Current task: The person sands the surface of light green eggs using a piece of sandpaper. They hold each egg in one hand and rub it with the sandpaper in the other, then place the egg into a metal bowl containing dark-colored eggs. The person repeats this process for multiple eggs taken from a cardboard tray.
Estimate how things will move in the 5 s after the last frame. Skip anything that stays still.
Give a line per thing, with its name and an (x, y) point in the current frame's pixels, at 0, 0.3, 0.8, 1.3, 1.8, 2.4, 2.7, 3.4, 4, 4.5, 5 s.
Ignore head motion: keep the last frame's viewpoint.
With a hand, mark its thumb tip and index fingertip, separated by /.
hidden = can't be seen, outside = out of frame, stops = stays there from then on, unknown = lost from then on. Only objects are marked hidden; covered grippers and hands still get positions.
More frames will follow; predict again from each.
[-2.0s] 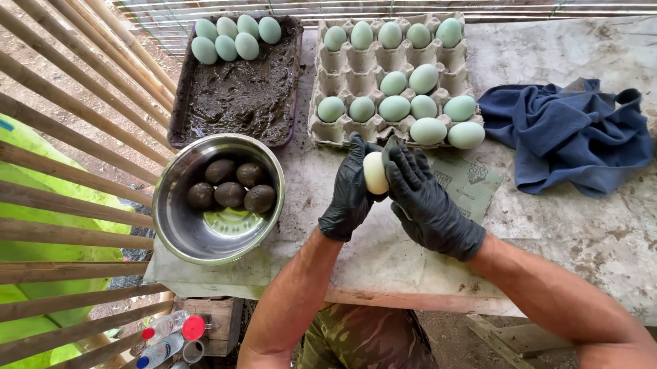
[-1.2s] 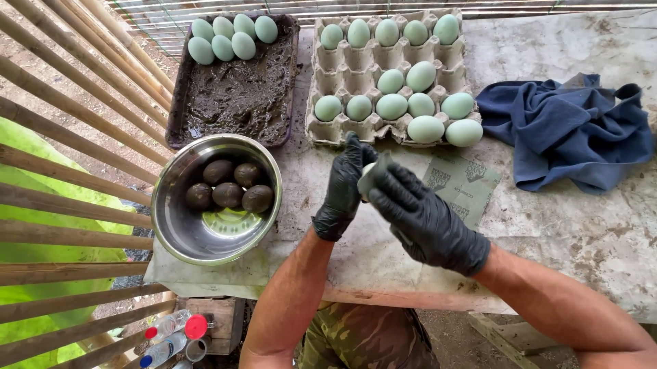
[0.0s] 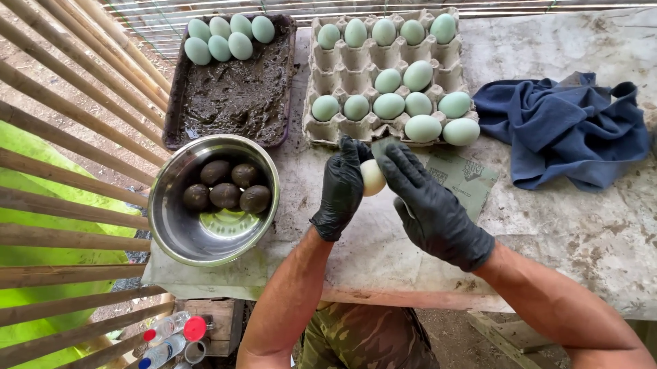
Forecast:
pale cream egg: (372, 177) (372, 176) (376, 170) (382, 174) (367, 155) (374, 173) (375, 170) (377, 168) (379, 167) (369, 151) (375, 165)
small folded sandpaper piece: (382, 152) (385, 151) (385, 147) (388, 140) (370, 164) (382, 146) (382, 142) (377, 148) (389, 138) (374, 161) (386, 140)
left hand: (347, 134)/(380, 155) (341, 138)/(379, 154) (364, 138)/(383, 148) (382, 149)/(387, 154) (360, 133)/(374, 139) (369, 134)/(387, 138) (367, 141)/(381, 145) (367, 136)/(383, 141) (370, 137)/(383, 139) (362, 134)/(380, 134) (379, 138)/(386, 143)
right hand: (389, 202)/(371, 162) (388, 195)/(374, 157) (391, 187)/(378, 149) (386, 188)/(374, 152) (378, 206)/(361, 174) (381, 195)/(369, 161) (383, 192)/(369, 160) (379, 197)/(362, 168) (387, 188)/(373, 158) (384, 197)/(366, 172) (383, 185)/(369, 157)

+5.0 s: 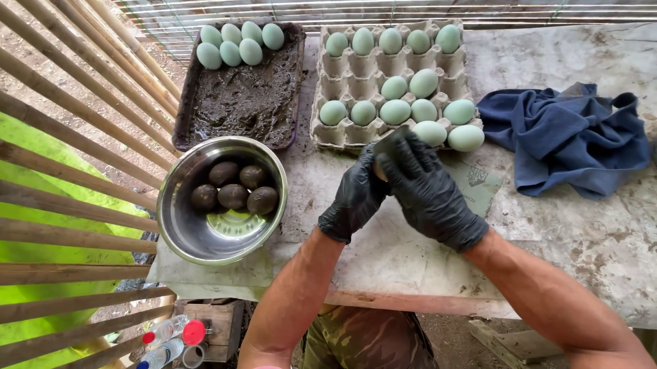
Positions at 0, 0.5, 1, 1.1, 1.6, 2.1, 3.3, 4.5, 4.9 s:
pale cream egg: (380, 169) (373, 155) (377, 148) (369, 151) (383, 164) (379, 152) (384, 157) (385, 147) (387, 147)
small folded sandpaper piece: (391, 145) (389, 156) (382, 151) (383, 161) (396, 137) (392, 156) (402, 140) stops
left hand: (384, 142)/(391, 148) (369, 138)/(376, 135) (375, 139)/(384, 133) (365, 136)/(375, 128) (379, 143)/(388, 129) (371, 142)/(382, 129) (374, 150)/(381, 133) (381, 147)/(381, 127) (383, 145)/(388, 127)
right hand: (388, 189)/(374, 161) (390, 197)/(374, 171) (384, 194)/(371, 167) (386, 198)/(369, 174) (389, 188)/(380, 155) (391, 199)/(376, 169) (392, 187)/(386, 153) (389, 189)/(384, 156) (389, 191)/(382, 157)

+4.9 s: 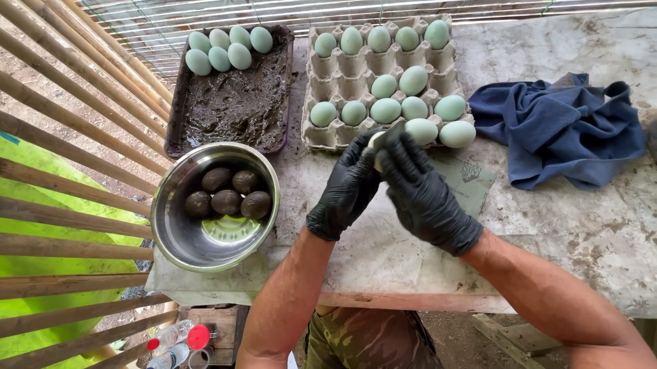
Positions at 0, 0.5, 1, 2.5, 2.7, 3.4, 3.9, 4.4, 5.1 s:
pale cream egg: (378, 148) (386, 157) hidden (383, 157) (382, 170) (376, 171) (371, 171) (376, 169) (384, 167)
small folded sandpaper piece: (390, 139) (429, 139) (379, 147) (360, 169) (388, 131) (365, 158) (380, 146) (364, 158) (382, 133)
left hand: (373, 146)/(378, 128) (372, 146)/(385, 134) (381, 151)/(392, 141) (372, 147)/(386, 149) (373, 147)/(387, 150) (373, 144)/(388, 153) (367, 143)/(380, 155) (371, 144)/(388, 155) (366, 140)/(396, 148)
right hand: (381, 191)/(373, 158) (421, 152)/(420, 113) (372, 201)/(366, 159) (373, 213)/(357, 182) (385, 194)/(375, 157) (377, 211)/(362, 176) (386, 199)/(370, 167) (379, 207)/(361, 173) (385, 193)/(372, 151)

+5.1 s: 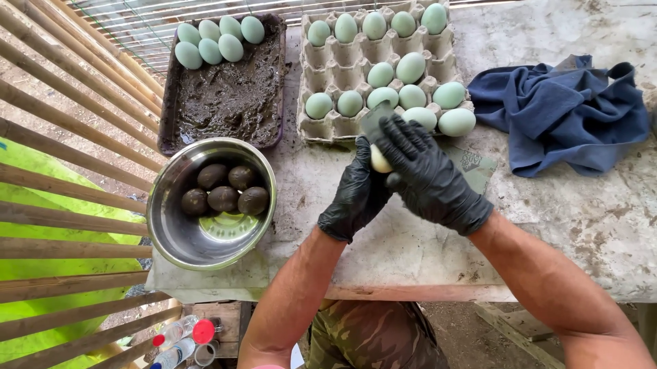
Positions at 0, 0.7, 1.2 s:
small folded sandpaper piece: (378, 122) (391, 113) (370, 139)
left hand: (362, 130)/(392, 138) (372, 132)/(383, 131) (371, 130)/(371, 121)
right hand: (382, 185)/(368, 142) (384, 177)/(376, 136) (376, 193)/(364, 154)

